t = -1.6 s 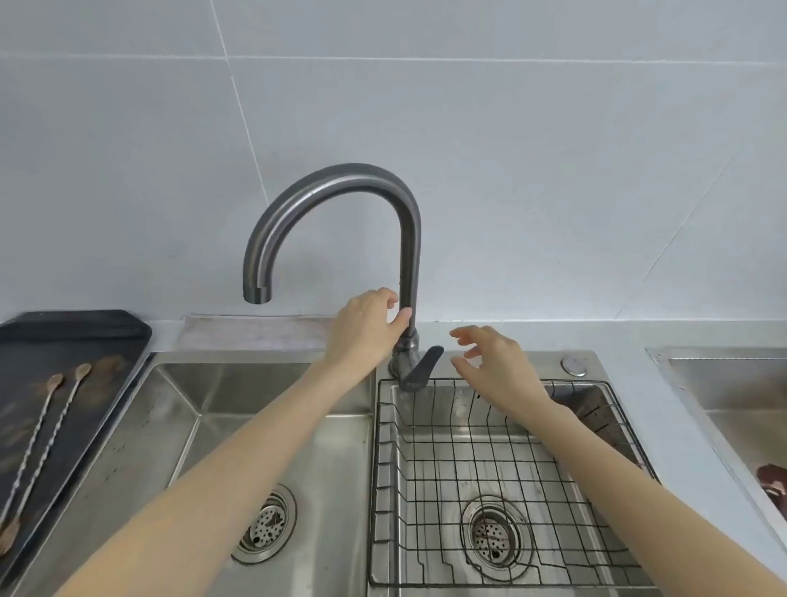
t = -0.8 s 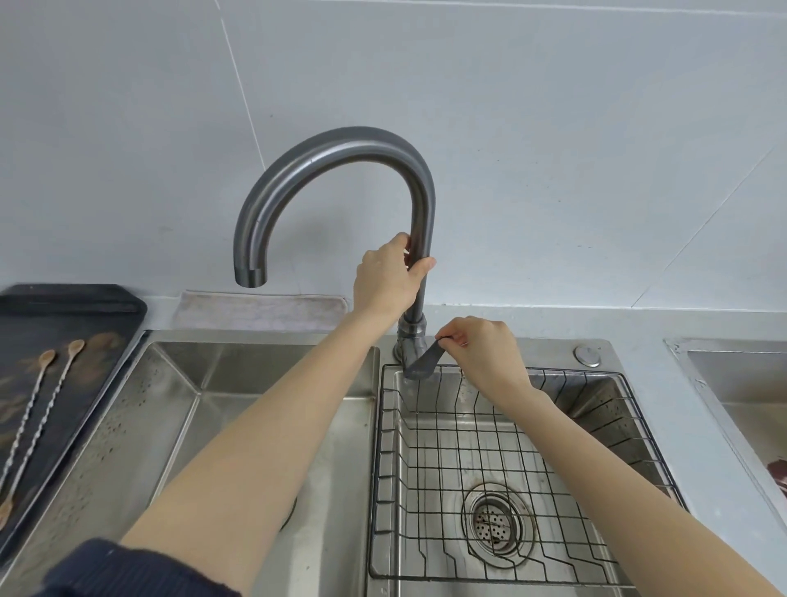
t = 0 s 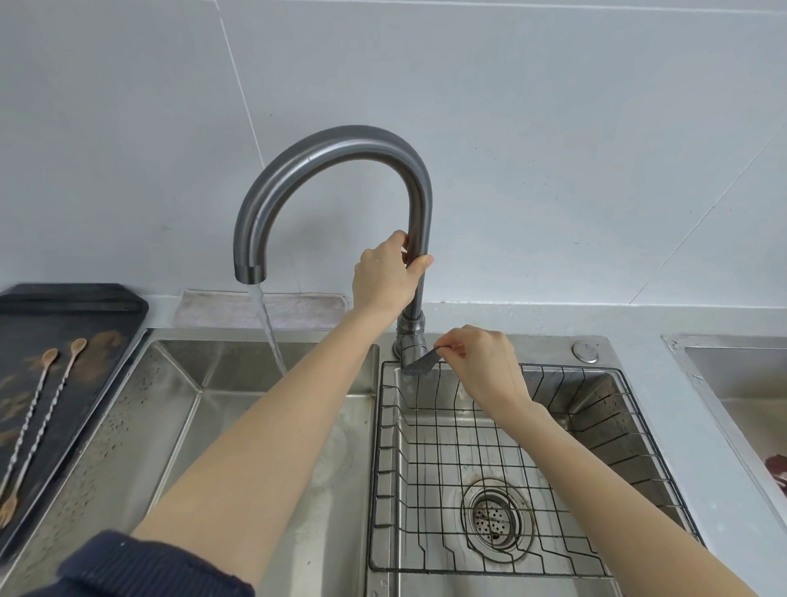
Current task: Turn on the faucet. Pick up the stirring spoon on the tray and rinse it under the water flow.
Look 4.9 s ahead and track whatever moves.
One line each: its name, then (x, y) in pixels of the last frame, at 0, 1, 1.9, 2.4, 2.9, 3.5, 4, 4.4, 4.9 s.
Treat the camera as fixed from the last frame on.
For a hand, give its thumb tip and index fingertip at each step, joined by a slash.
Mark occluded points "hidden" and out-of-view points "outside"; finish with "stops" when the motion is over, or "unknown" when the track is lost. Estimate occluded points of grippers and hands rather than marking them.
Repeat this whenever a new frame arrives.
twisted metal stirring spoon with fork end: (43, 427) (43, 427) (43, 427) (43, 427) (43, 427) (41, 426) (25, 402) (68, 398) (216, 430)
left hand: (427, 250)/(410, 252) (369, 398)/(359, 340) (132, 451)/(147, 400) (12, 426)/(31, 397) (31, 418)/(29, 423) (43, 419)/(43, 428) (20, 405)/(29, 408) (57, 400)/(71, 398) (217, 421)/(225, 420)
right hand: (442, 346)/(435, 348) (390, 410)/(404, 352) (191, 473)/(223, 421) (60, 453)/(84, 432) (13, 450)/(37, 453) (22, 447)/(47, 451) (12, 443)/(26, 443) (55, 456)/(65, 451) (199, 499)/(194, 498)

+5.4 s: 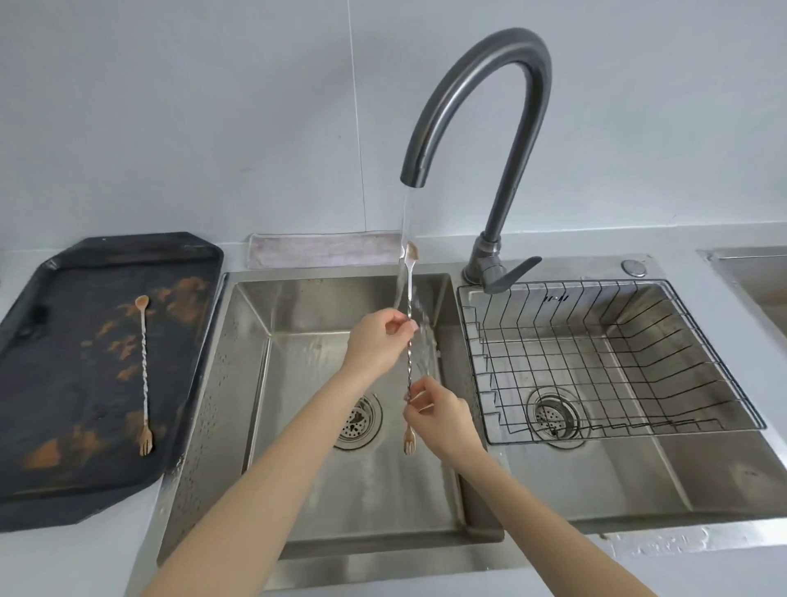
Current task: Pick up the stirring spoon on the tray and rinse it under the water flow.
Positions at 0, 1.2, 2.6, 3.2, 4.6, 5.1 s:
twisted metal stirring spoon with fork end: (409, 348) (416, 350) (360, 308) (391, 320) (408, 296) (409, 280)
left hand: (413, 318)/(411, 322) (417, 256)/(420, 258) (325, 339)/(334, 348) (408, 251)/(410, 249) (401, 225)/(412, 225) (413, 250)/(421, 252)
right hand: (407, 405)/(407, 399) (420, 410)/(416, 407) (397, 272)/(395, 275) (392, 266)/(383, 266) (397, 298)/(389, 296) (401, 290)/(387, 295)

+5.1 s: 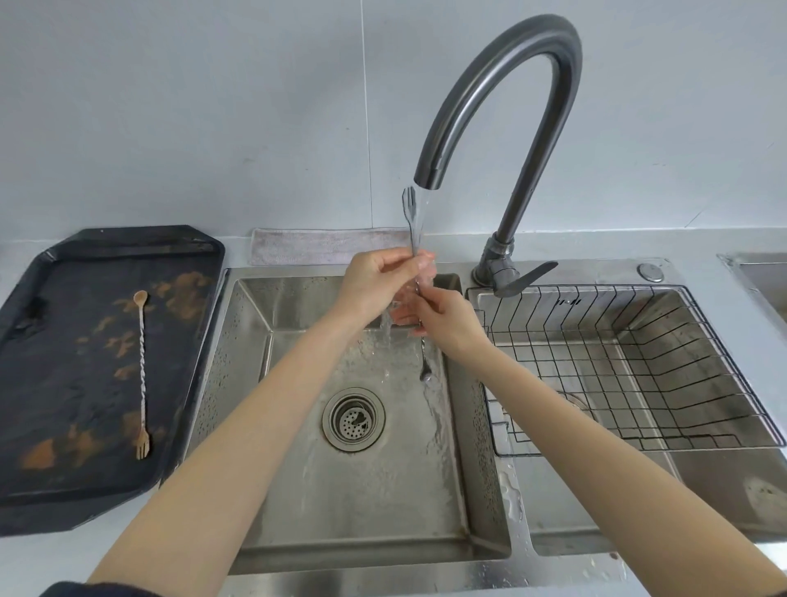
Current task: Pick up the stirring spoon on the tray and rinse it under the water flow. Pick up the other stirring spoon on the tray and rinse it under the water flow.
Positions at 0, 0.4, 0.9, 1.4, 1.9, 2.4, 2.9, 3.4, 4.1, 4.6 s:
twisted metal stirring spoon with fork end: (418, 286) (412, 285) (360, 245) (369, 285) (373, 364) (388, 418) (386, 430) (385, 426) (383, 420) (383, 420)
left hand: (424, 254)/(432, 256) (402, 241)/(424, 238) (327, 218)/(338, 217) (342, 246)/(343, 246) (354, 334)/(357, 323) (364, 391)/(368, 380) (357, 399)/(360, 394) (350, 400)/(355, 392) (254, 347)/(264, 334) (125, 351)/(134, 353)
right hand: (410, 295)/(394, 299) (412, 328)/(398, 330) (404, 264)/(400, 275) (407, 322)/(399, 322) (405, 394)/(394, 393) (406, 430)/(403, 428) (405, 437)/(401, 436) (401, 437)/(399, 431) (329, 393)/(325, 368) (184, 386)/(190, 388)

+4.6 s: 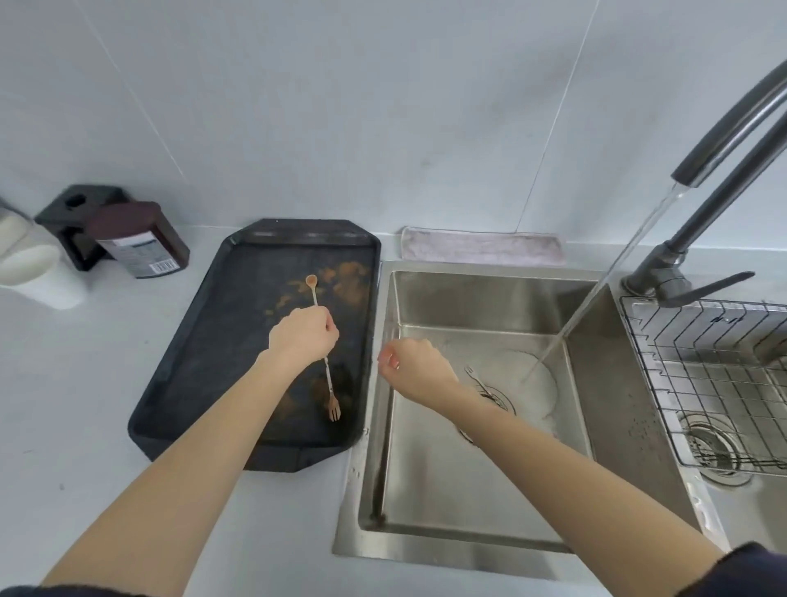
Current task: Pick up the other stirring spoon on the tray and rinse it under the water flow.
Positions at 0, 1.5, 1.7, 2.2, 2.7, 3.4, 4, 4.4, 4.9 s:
twisted metal stirring spoon with fork end: (323, 348) (338, 310) (369, 300) (492, 316) (580, 347) (589, 349) (588, 353) (590, 353) (564, 315)
left hand: (330, 322)/(328, 326) (343, 304)/(335, 313) (372, 297)/(365, 299) (503, 298)/(498, 305) (596, 271)/(592, 275) (618, 268)/(624, 276) (612, 262)/(617, 268) (619, 286)/(619, 290) (526, 248)/(547, 250)
right hand: (386, 357)/(381, 361) (347, 336)/(348, 340) (381, 330)/(377, 331) (501, 364)/(489, 359) (574, 390)/(560, 387) (583, 398)/(565, 395) (582, 396)/(574, 397) (581, 388)/(574, 391) (604, 373)/(592, 371)

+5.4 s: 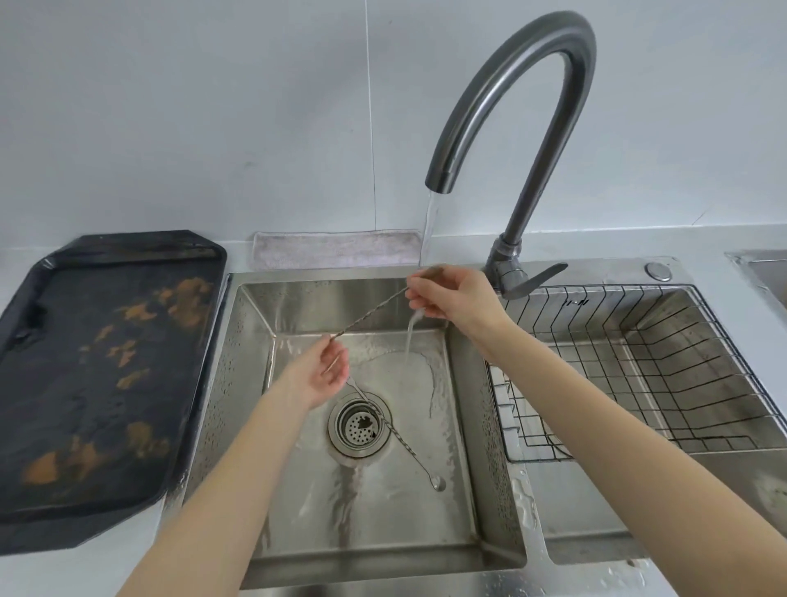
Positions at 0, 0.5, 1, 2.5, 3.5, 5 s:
twisted metal stirring spoon with fork end: (370, 311) (398, 319) (415, 319) (415, 292) (391, 264) (363, 445)
left hand: (337, 336)/(341, 345) (373, 327)/(377, 333) (424, 281)/(425, 279) (407, 241)/(425, 240) (373, 210)/(385, 205) (355, 420)/(355, 412)
right hand: (407, 280)/(408, 284) (402, 261)/(399, 272) (415, 262)/(411, 258) (426, 326)/(419, 320) (411, 307)/(404, 304) (385, 442)/(375, 440)

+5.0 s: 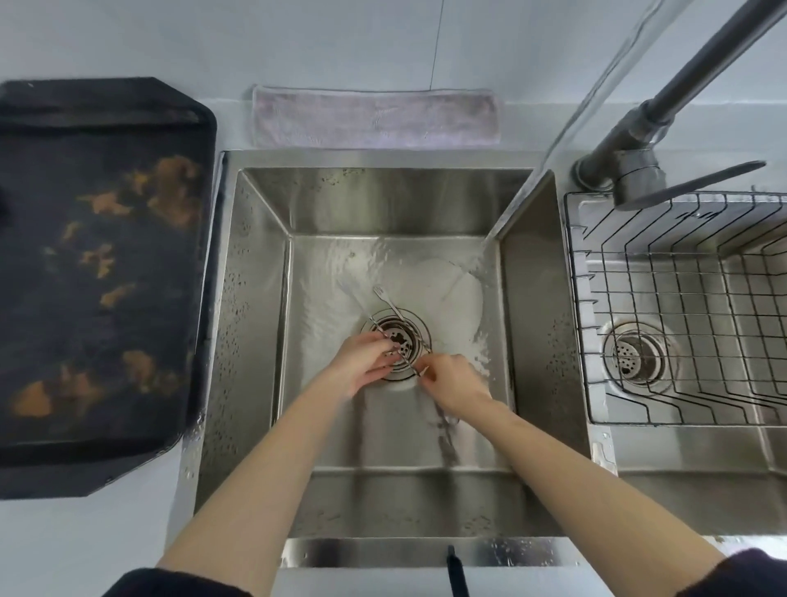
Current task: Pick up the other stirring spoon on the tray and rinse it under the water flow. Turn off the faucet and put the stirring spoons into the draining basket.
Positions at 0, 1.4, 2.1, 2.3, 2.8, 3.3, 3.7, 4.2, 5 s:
dark gray faucet lever: (691, 186) (691, 186) (691, 186) (691, 186) (689, 191) (675, 187) (675, 182) (690, 179) (710, 178)
twisted metal stirring spoon with fork end: (396, 364) (398, 366) (409, 381) stops
left hand: (393, 347)/(393, 338) (396, 343)/(396, 324) (519, 309)/(511, 267) (576, 283)/(569, 240) (742, 89)/(700, 53) outside outside (767, 48)/outside (418, 304)/(407, 287)
right hand: (427, 373)/(414, 366) (445, 366)/(435, 365) (591, 330)/(564, 297) (676, 310)/(644, 269) (775, 179)/(758, 145) (750, 148)/(736, 152) (757, 129)/(741, 134) (770, 138)/(758, 107) (495, 321)/(484, 302)

